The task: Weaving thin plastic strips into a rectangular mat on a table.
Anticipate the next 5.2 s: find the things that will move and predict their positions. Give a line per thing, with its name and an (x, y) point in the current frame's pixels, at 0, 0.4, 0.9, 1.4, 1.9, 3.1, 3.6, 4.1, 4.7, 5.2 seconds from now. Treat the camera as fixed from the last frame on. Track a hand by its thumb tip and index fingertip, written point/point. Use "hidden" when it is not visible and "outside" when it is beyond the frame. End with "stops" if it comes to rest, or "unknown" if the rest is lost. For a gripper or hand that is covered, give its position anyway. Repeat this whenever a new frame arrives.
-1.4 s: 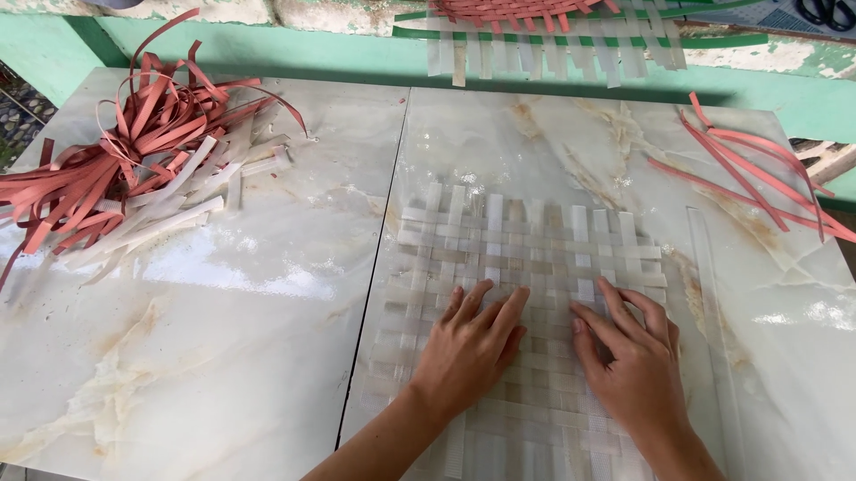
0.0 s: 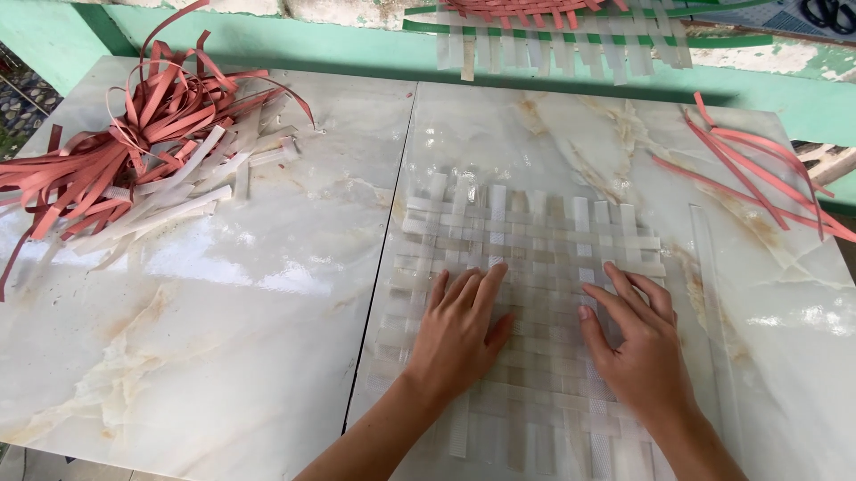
left hand: (509, 314)/(502, 270) (503, 324)/(512, 282) (503, 319)/(495, 273) (500, 318)/(499, 278) (503, 317)/(499, 276) (491, 337)/(499, 294) (498, 363)/(500, 312) (497, 364)/(508, 318) (497, 360)/(491, 310) (498, 361)/(491, 314)
right hand: (585, 312)/(585, 289) (565, 340)/(567, 311) (566, 340)/(570, 311) (563, 340)/(569, 308) (563, 339)/(572, 306) (569, 335)/(571, 318) (592, 343)/(589, 320) (567, 369)/(569, 336) stops

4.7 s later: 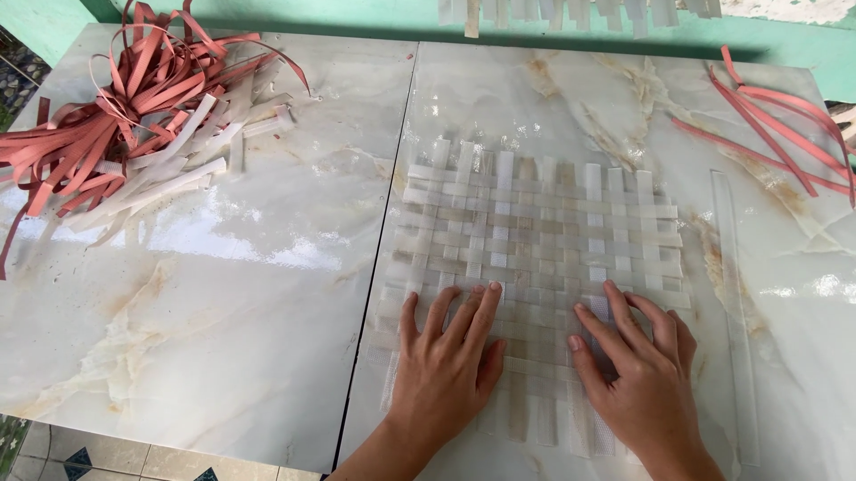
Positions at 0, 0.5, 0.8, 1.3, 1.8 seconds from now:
left hand: (502, 338)/(495, 287) (503, 339)/(496, 291) (501, 337)/(498, 291) (400, 318)/(411, 274) (412, 348)/(461, 298)
right hand: (575, 343)/(577, 310) (573, 346)/(579, 307) (573, 346)/(578, 302) (582, 354)/(595, 306) (562, 371)/(585, 314)

